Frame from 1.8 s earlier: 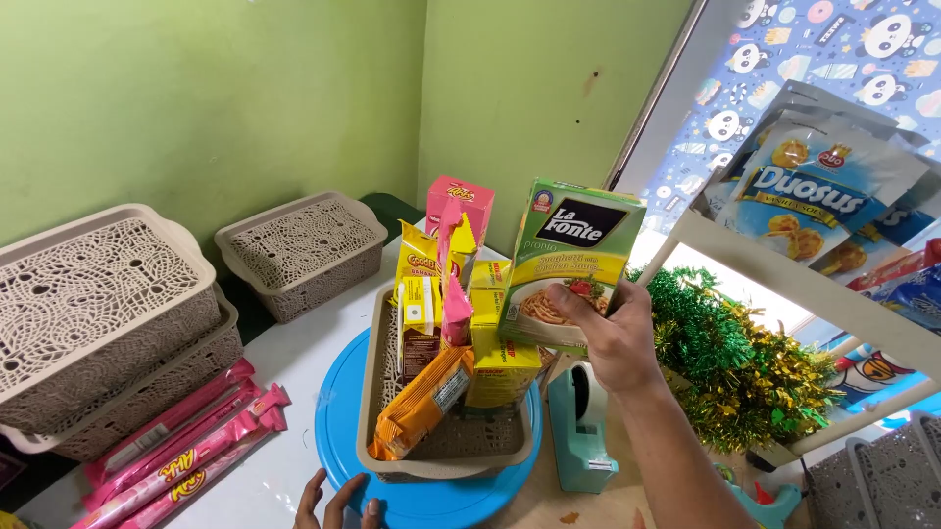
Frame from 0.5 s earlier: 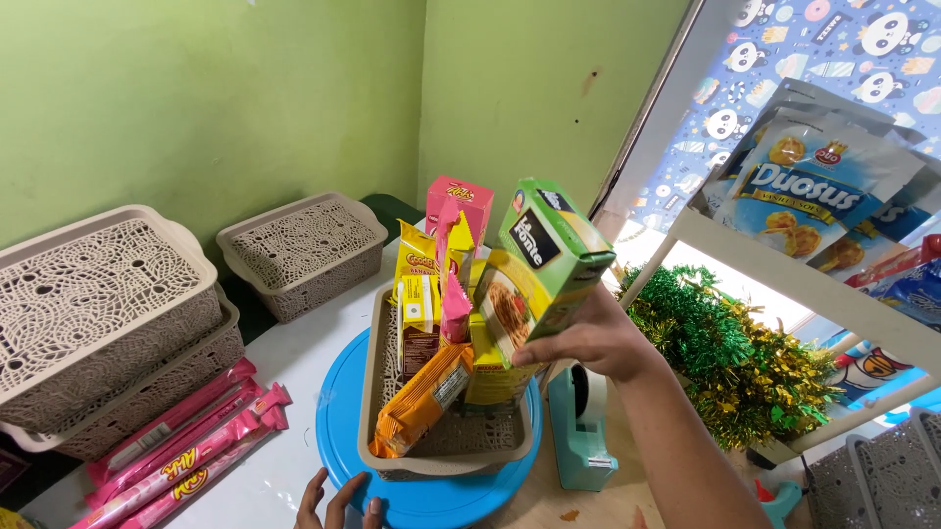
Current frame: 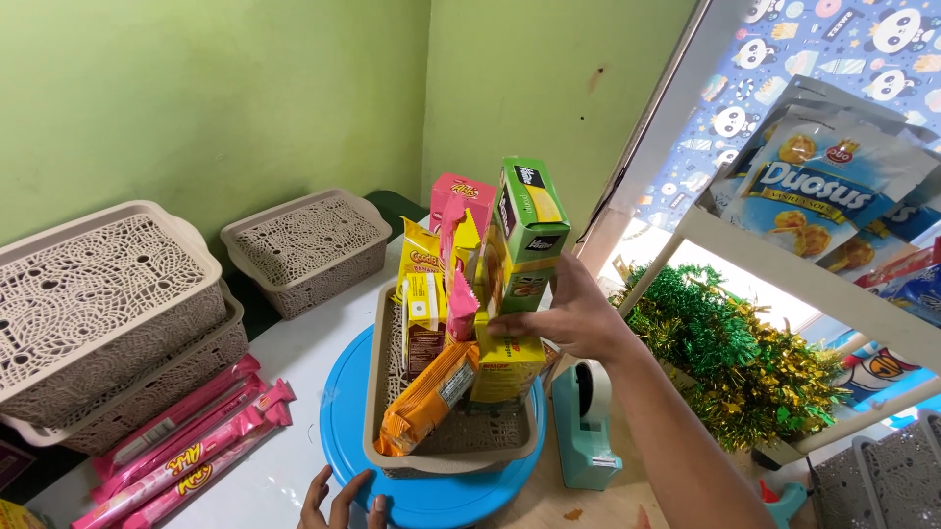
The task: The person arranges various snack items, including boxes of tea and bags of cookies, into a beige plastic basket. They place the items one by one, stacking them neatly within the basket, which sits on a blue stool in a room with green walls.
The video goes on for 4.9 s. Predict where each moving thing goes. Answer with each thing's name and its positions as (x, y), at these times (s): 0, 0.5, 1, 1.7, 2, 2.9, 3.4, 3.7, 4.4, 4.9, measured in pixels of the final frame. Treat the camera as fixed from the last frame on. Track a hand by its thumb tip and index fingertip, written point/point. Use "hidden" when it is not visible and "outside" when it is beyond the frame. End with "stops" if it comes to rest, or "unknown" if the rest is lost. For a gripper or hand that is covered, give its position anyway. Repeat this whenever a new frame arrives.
green La Fonte pasta box: (522, 242) (515, 237) (508, 229) (503, 231) (503, 234) (498, 222) (453, 209) (441, 213) stops
blue round turntable: (431, 438) (431, 438) (431, 438) (431, 438) (431, 438) (436, 439) (444, 462) stops
left hand: (383, 491)/(363, 475) (391, 498)/(365, 483) (389, 496)/(368, 482) (389, 494)/(364, 479) (389, 492)/(367, 479) (438, 525)/(407, 506) (414, 412)/(384, 371) (467, 279)/(380, 136) (463, 258)/(398, 188) (454, 280)/(392, 194)
right hand: (500, 328)/(511, 256) (502, 317)/(502, 247) (495, 310)/(498, 236) (491, 318)/(495, 235) (492, 317)/(490, 243) (501, 312)/(489, 265) (521, 309)/(506, 244) (486, 309)/(486, 254) (482, 290)/(482, 264) (496, 290)/(494, 256)

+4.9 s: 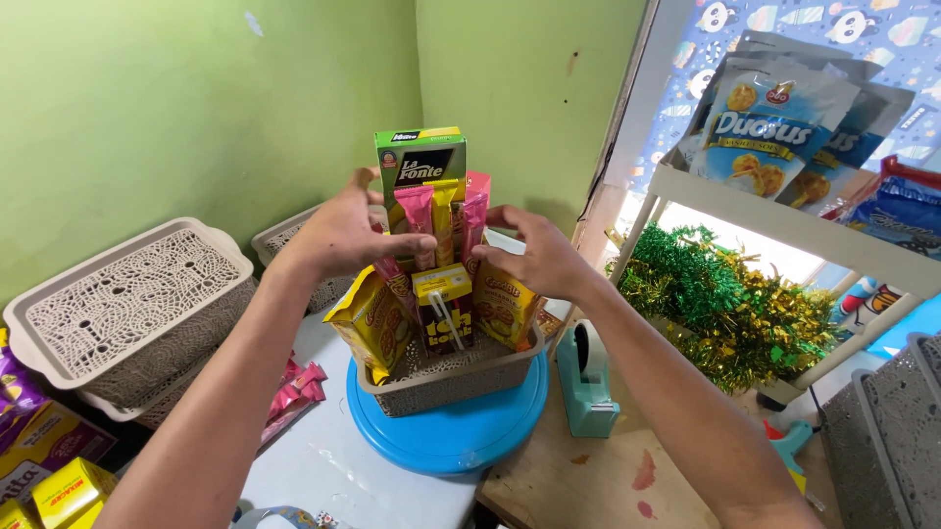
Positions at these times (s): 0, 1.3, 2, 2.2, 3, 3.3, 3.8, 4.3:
yellow GoodBis cookie bag: (369, 322) (376, 320) (385, 312) (386, 310) (334, 323) (342, 328) (350, 321) (355, 308)
orange GoodBis cookie bag: (504, 304) (505, 295) (502, 299) (502, 299) (519, 299) (543, 300) (544, 285) (521, 301)
left hand: (434, 243)/(380, 181) (402, 374)/(371, 353) (415, 367)/(384, 345) (416, 367)/(378, 342) (359, 373)/(329, 351) (358, 377)/(335, 347) (364, 375)/(337, 347) (375, 366)/(340, 340)
right hand: (477, 254)/(475, 226) (506, 341)/(523, 303) (497, 349)/(520, 313) (496, 349)/(522, 311) (533, 328)/(543, 299) (572, 311)/(555, 293) (575, 303)/(558, 287) (522, 339)/(545, 299)

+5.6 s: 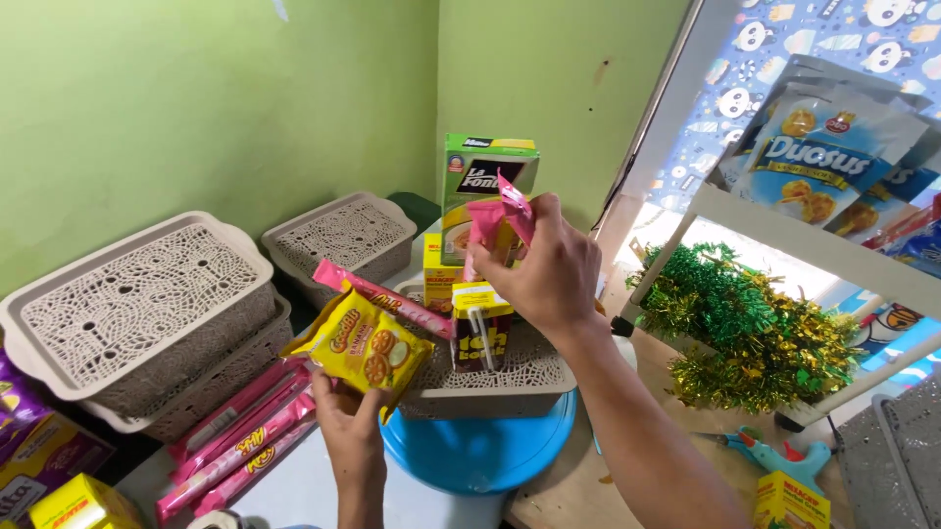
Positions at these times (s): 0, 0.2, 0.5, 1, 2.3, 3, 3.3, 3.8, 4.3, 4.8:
yellow GoodBis cookie bag: (362, 345) (358, 355) (356, 360) (348, 364) (86, 490) (38, 511) (102, 457) (265, 379) (313, 440) (305, 428)
pink wafer stick packet: (382, 297) (382, 297) (382, 297) (298, 268) (208, 321) hidden hidden hidden hidden hidden
pink wafer stick packet: (515, 209) (556, 198) (330, 166) hidden hidden hidden hidden hidden hidden hidden
bunch of pink and yellow wafer sticks: (484, 240) (493, 238) (434, 299) (377, 317) (230, 342) (276, 381) (305, 353) (326, 378) stops
left hand: (384, 387)/(349, 365) (371, 389)/(342, 359) (369, 395)/(343, 361) (365, 394)/(345, 365) (116, 503)/(57, 474) outside (142, 483)/(63, 447) (277, 411)/(249, 394) (308, 465)/(280, 432) (305, 440)/(276, 445)
right hand: (472, 246)/(527, 218) (494, 228)/(511, 215) (327, 217)/(317, 168) (295, 304)/(312, 292) (215, 358)/(180, 316) (223, 410)/(192, 402) (238, 418)/(187, 393) (487, 423)/(469, 407) (629, 404)/(611, 383) (688, 402)/(678, 359)

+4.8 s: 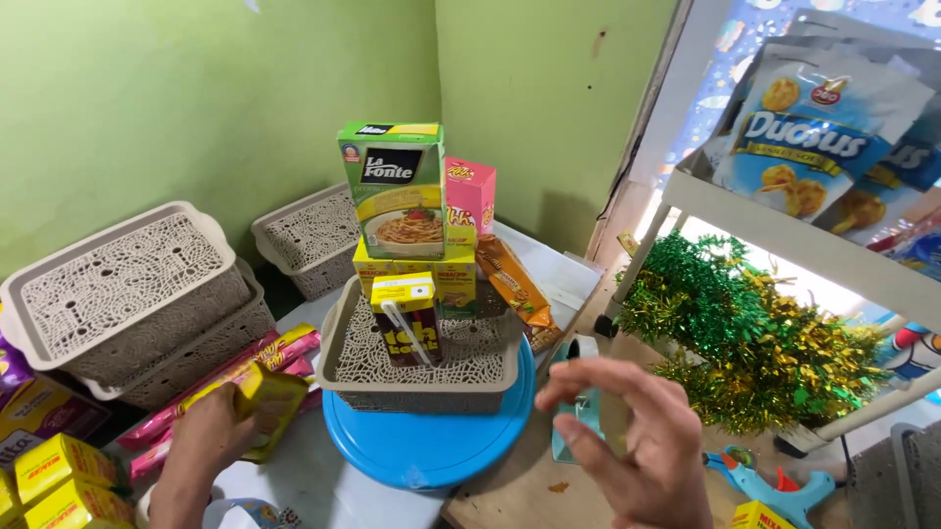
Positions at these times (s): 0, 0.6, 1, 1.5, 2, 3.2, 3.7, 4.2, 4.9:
yellow GoodBis cookie bag: (268, 407) (247, 430) (247, 430) (247, 430) (247, 430) hidden hidden hidden outside
orange GoodBis cookie bag: (513, 282) (500, 261) (495, 246) (524, 341) outside outside outside hidden hidden
left hand: (265, 418)/(239, 421) (406, 269)/(392, 221) (421, 262)/(411, 235) (404, 259)/(394, 237) (476, 520)/(495, 450) unknown
right hand: (556, 421)/(551, 371) (498, 290)/(502, 238) (502, 257)/(484, 221) (527, 329)/(513, 262) (497, 517)/(467, 452) outside outside outside outside

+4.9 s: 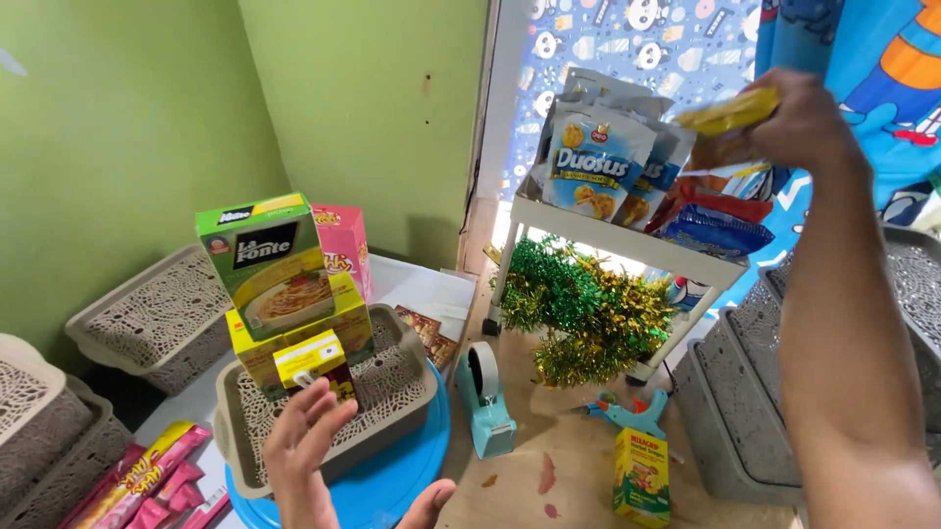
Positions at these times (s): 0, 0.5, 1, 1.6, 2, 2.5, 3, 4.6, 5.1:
green La Fonte pasta box: (269, 264) (269, 264) (269, 264) (258, 256) (223, 264) outside (365, 522) outside hidden
Teh Kotak tea carton: (316, 370) (316, 370) (316, 370) (358, 366) (440, 383) (476, 474) (496, 490) (485, 491) (485, 491)
left hand: (360, 420)/(344, 388) (319, 494)/(229, 459) (302, 332)/(222, 270) (300, 303)/(276, 293) (269, 318)/(238, 277) outside outside/(354, 528) outside unknown
right hand: (753, 137)/(755, 86) (688, 160)/(686, 138) (358, 386)/(363, 312) (369, 380)/(385, 323) (457, 392)/(479, 341) (490, 488)/(475, 434) (518, 503)/(505, 455) outside (448, 364)/(451, 352)

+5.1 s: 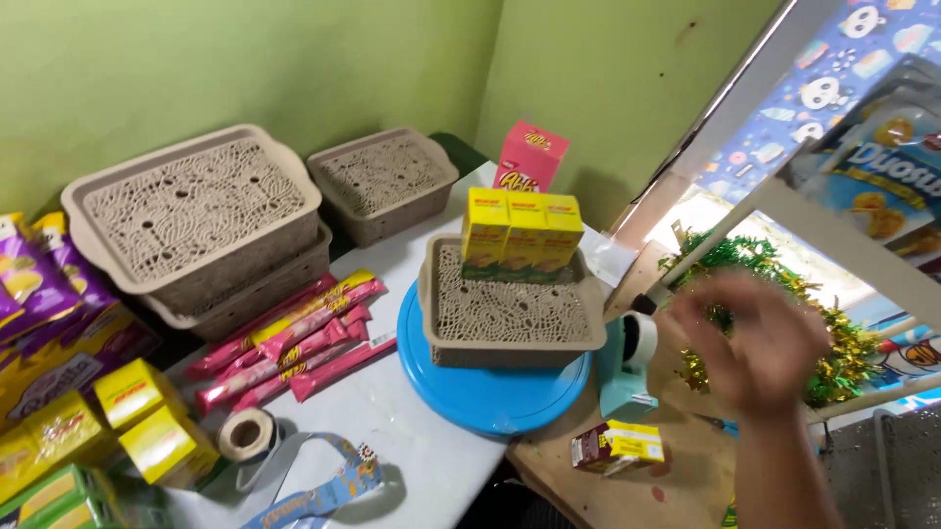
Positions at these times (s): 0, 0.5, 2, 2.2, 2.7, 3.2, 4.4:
yellow Mixagrip three-box pack: (520, 235) (520, 235) (555, 219) (569, 253) (642, 254) (655, 278) (175, 397)
right hand: (676, 304)/(688, 293) (552, 148)/(583, 124) (590, 205)/(545, 221) (622, 225)/(535, 230) (717, 255)/(592, 213) (707, 272)/(655, 258) (247, 393)/(159, 338)

